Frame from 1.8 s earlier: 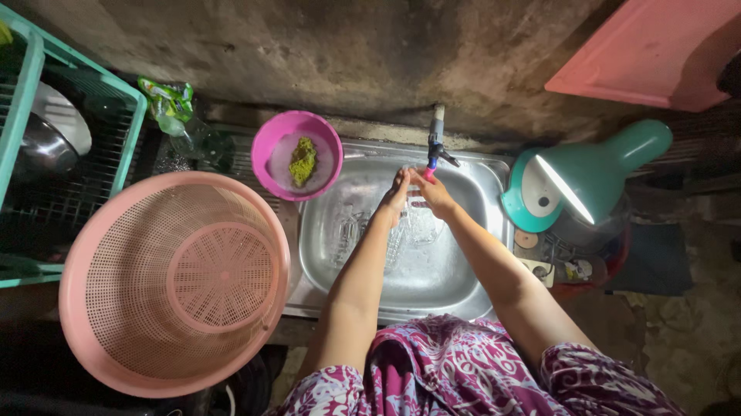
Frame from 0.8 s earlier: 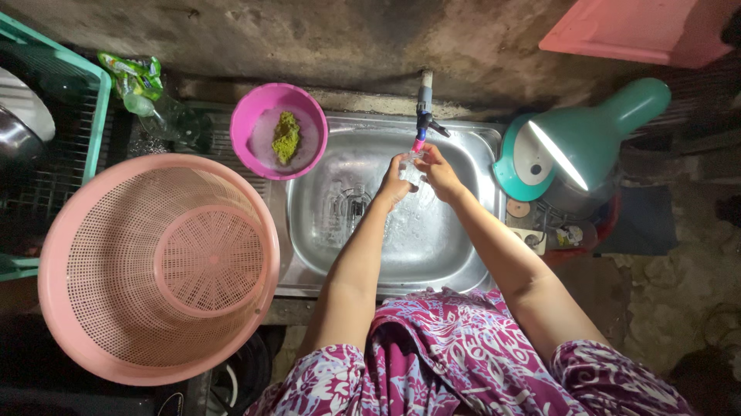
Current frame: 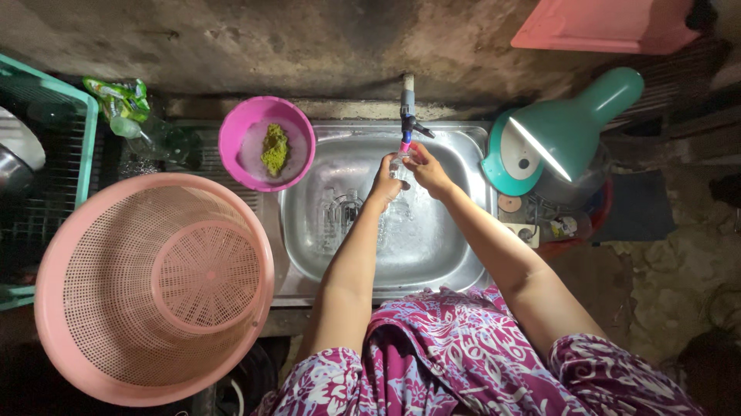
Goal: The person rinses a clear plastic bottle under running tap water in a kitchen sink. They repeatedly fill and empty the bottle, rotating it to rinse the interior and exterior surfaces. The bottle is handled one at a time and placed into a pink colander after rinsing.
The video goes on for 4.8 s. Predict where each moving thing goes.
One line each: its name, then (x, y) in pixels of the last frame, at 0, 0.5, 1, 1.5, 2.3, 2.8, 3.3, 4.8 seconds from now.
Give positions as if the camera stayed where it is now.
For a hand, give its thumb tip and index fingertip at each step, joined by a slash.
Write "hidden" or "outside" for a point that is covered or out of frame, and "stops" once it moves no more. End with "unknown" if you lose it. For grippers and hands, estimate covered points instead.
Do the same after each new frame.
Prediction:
clear plastic bottle: (401, 166) (391, 179) (379, 168) (415, 173) (411, 189) (397, 183) (397, 178) (398, 175)
left hand: (407, 186)/(399, 155) (378, 163)/(382, 168) (378, 156)/(381, 164) (398, 152)/(405, 155) (409, 175)/(388, 176) (410, 197)/(384, 177) (408, 190)/(382, 167) (409, 191)/(384, 169)
right hand: (405, 160)/(405, 146) (401, 186)/(416, 165) (394, 163)/(407, 154) (407, 183)/(437, 163) (411, 208)/(436, 192) (426, 141)/(431, 123) (425, 134)/(423, 131) (424, 132)/(422, 129)

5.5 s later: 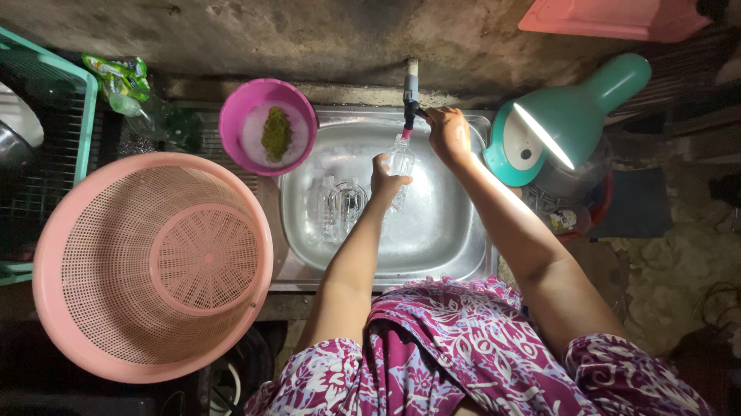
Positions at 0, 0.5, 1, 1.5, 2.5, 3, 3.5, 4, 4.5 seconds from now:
clear plastic bottle: (399, 165) (398, 178) (396, 175) (409, 188) (410, 182) (390, 180) (391, 165) (382, 168) (388, 159)
left hand: (410, 181)/(385, 156) (408, 191)/(388, 161) (402, 184)/(383, 159) (377, 169)/(385, 168) (377, 168)/(386, 168) (376, 189)/(365, 175) (370, 153)/(357, 136) (349, 165)/(366, 161) (373, 159)/(354, 139)
right hand: (429, 120)/(426, 113) (433, 111)/(439, 106) (406, 191)/(414, 153) (404, 195)/(417, 176) (403, 192)/(421, 169) (434, 143)/(421, 142) (436, 154)/(423, 154) (408, 154)/(410, 131) (431, 155)/(425, 151)

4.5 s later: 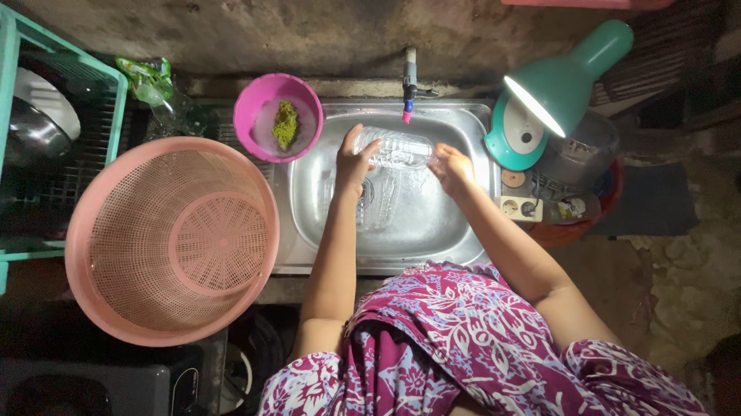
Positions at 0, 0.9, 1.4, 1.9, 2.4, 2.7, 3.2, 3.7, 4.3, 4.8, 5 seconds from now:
clear plastic bottle: (395, 149) (389, 150) (396, 141) (392, 142) (393, 146) (397, 151) (410, 201) (416, 187) (413, 132) (408, 116) (412, 112)
left hand: (378, 145)/(361, 128) (363, 151)/(381, 150) (391, 126)/(363, 110) (346, 139)/(361, 145) (371, 157)/(391, 158) (380, 163)/(394, 162) (376, 126)/(387, 135) (385, 134)/(391, 124) (401, 153)/(391, 106) (425, 140)/(407, 96) (426, 136)/(410, 92)
right hand: (439, 147)/(433, 144) (403, 134)/(407, 112) (435, 149)/(430, 137) (429, 121)/(435, 105) (379, 161)/(421, 97) (385, 170)/(410, 112) (391, 187)/(393, 151) (400, 152)/(392, 148) (429, 101)/(406, 121) stops

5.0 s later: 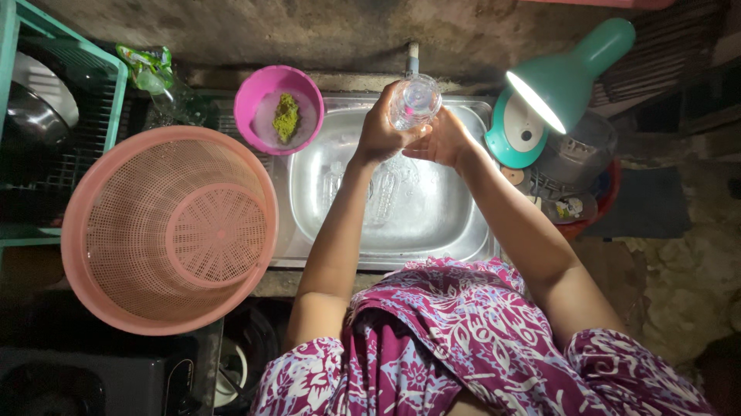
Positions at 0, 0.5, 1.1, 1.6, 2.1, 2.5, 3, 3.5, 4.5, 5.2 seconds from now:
clear plastic bottle: (415, 105) (416, 104) (416, 102) (416, 102) (414, 105) (407, 114) (397, 128) (336, 136) (256, 210) (252, 214)
left hand: (429, 128)/(413, 84) (431, 128)/(415, 80) (430, 126)/(413, 80) (430, 125)/(412, 80) (429, 127)/(411, 83) (421, 135)/(404, 92) (405, 159)/(381, 115) (358, 158)/(325, 127) (262, 197)/(233, 212) (347, 149)/(346, 147)
right hand: (433, 98)/(405, 115) (434, 97)/(406, 118) (432, 97)/(404, 119) (432, 96)/(405, 117) (431, 99)/(405, 115) (422, 101)/(397, 111) (418, 95)/(416, 91) (389, 130)/(387, 93) (416, 145)/(410, 134) (420, 135)/(417, 129)

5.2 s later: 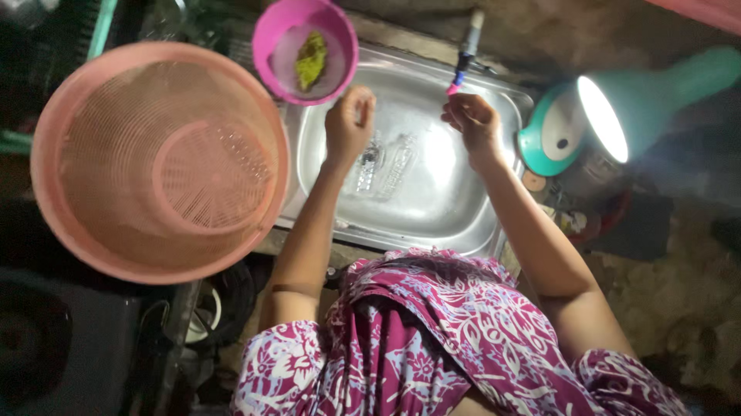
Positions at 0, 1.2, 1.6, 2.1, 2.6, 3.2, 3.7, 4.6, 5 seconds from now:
clear plastic bottle: (395, 166) (433, 125) (427, 121) (429, 121) (431, 119) (432, 118) (431, 120) (431, 122) (425, 131)
black tap lever: (482, 67) (498, 46) (493, 49) (486, 55) (484, 57) stops
left hand: (369, 103)/(369, 100) (435, 149)/(418, 116) (429, 150)/(411, 112) (434, 147)/(417, 109) (435, 145)/(417, 107) (435, 145)/(416, 108) (434, 145)/(418, 108) (433, 148)/(417, 110) (435, 146)/(414, 121)
right hand: (453, 106)/(451, 98) (486, 70)/(496, 49) (489, 70)/(490, 51) (485, 74)/(484, 57) (480, 79)/(479, 62) (479, 78)/(477, 58) (479, 77)/(478, 60) (489, 83)/(484, 60) (486, 76)/(491, 62)

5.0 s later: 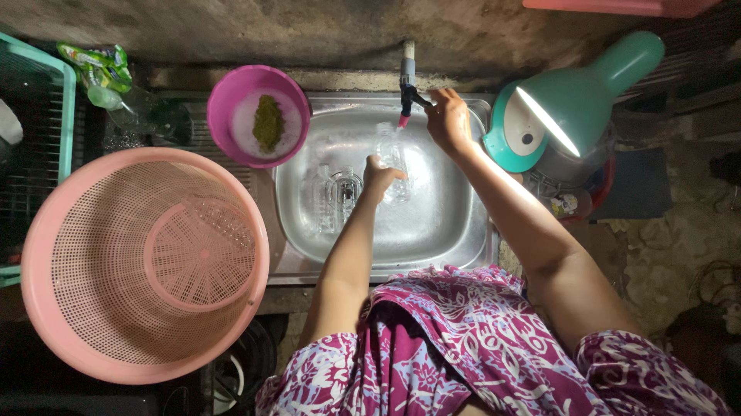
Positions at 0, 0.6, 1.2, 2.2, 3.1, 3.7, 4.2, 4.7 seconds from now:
clear plastic bottle: (391, 163) (386, 156) (395, 152) (414, 169) (399, 152) (398, 158) (405, 169) (391, 162)
left hand: (404, 176)/(378, 156) (375, 139)/(386, 147) (379, 128)/(388, 146) (389, 128)/(399, 137) (397, 144)/(386, 130) (410, 182)/(386, 159) (406, 163)/(393, 164) (378, 135)/(393, 144)
right hand: (428, 108)/(429, 94) (391, 164)/(405, 141) (390, 147)/(404, 135) (412, 191)/(436, 157) (399, 161)/(407, 127) (398, 160)/(409, 125) (395, 149)/(411, 132) (398, 141)/(404, 139)

